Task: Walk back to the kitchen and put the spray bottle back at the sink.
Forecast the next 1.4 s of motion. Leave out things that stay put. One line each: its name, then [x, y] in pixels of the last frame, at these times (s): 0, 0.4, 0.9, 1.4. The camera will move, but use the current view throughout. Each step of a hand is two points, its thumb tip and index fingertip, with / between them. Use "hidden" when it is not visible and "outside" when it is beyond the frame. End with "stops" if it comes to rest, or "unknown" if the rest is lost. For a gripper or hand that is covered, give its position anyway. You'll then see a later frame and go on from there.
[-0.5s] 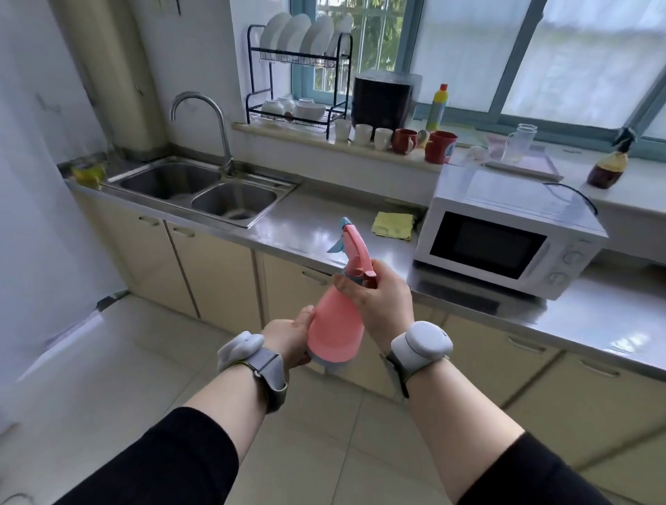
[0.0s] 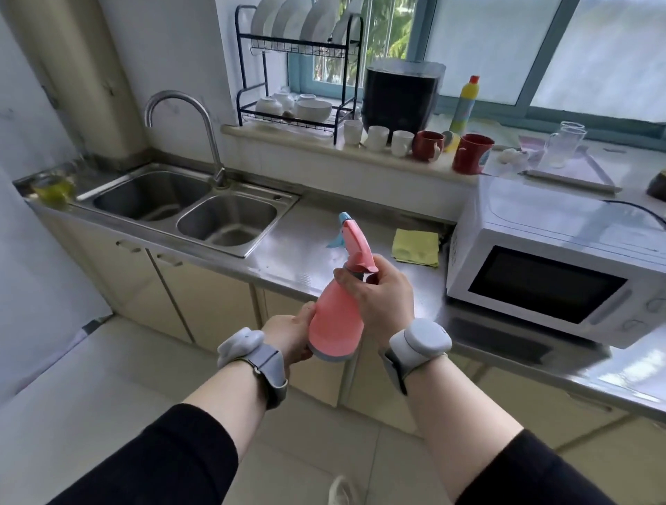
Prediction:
pink spray bottle: [341, 303] [333, 228] [315, 194] [299, 176]
left hand: [313, 300]/[318, 333] [311, 230]/[315, 255] [302, 206]/[303, 219] [287, 188]/[286, 198]
right hand: [340, 269]/[345, 266] [331, 199]/[335, 196] [315, 175]/[316, 173] [302, 171]/[303, 170]

